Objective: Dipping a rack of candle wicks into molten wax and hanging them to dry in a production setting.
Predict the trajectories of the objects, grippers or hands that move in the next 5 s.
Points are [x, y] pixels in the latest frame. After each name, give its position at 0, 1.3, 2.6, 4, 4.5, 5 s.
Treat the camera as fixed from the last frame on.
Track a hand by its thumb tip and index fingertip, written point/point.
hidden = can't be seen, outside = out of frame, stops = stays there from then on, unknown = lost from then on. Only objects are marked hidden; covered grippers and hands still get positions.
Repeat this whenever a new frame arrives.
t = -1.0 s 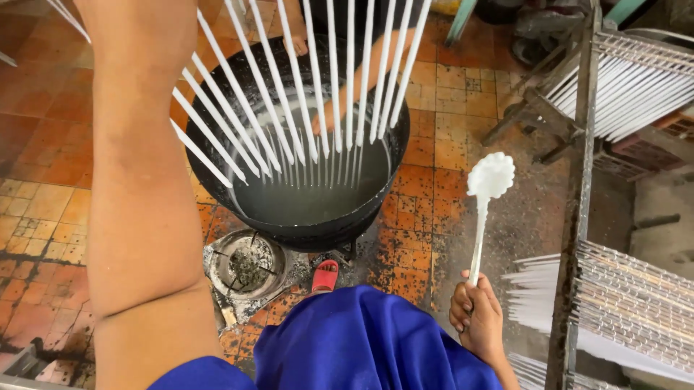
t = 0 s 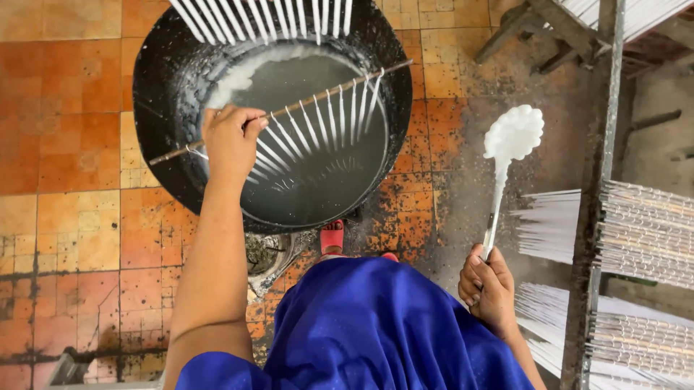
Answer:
wooden rod of hanging white candles: [287, 126] [294, 101] [251, 115] hidden hidden outside
wax-coated white ladle: [501, 177] [520, 177] [534, 273] outside outside outside
left hand: [263, 117]/[264, 116] [270, 91]/[270, 90] [178, 55]/[182, 55] unknown
right hand: [474, 257]/[474, 258] [473, 255]/[476, 255] [479, 352]/[483, 351] outside outside outside

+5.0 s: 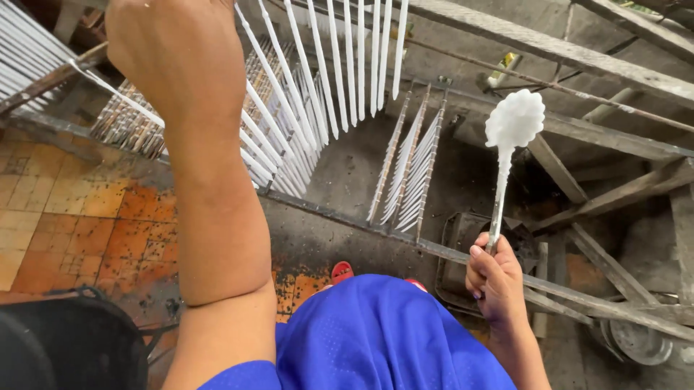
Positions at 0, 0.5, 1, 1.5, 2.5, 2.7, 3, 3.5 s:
wooden rod of hanging white candles: [284, 81] [327, 61] [338, 120] [327, 134] [325, 134] [328, 126] [327, 136] [327, 136]
wax-coated white ladle: [504, 165] [534, 144] [524, 140] [510, 135] [502, 129] [504, 130] [516, 132] [543, 116]
wooden rod of hanging white candles: [390, 154] [390, 154] [390, 154] [390, 154] [390, 154] [390, 154] [390, 154] [380, 136]
left hand: outside [314, 17]/[307, 16] [328, 123]/[325, 121] [323, 133]/[319, 132] [327, 135]/[316, 132] [339, 133]/[333, 133] [388, 169]/[376, 166] [374, 153]/[371, 156]
right hand: [475, 250]/[479, 246] [518, 228]/[521, 225] [524, 216]/[527, 215] [517, 206]/[520, 204] [513, 198]/[516, 196] [514, 201]/[517, 198] [520, 204]/[525, 200] [543, 188]/[536, 179]

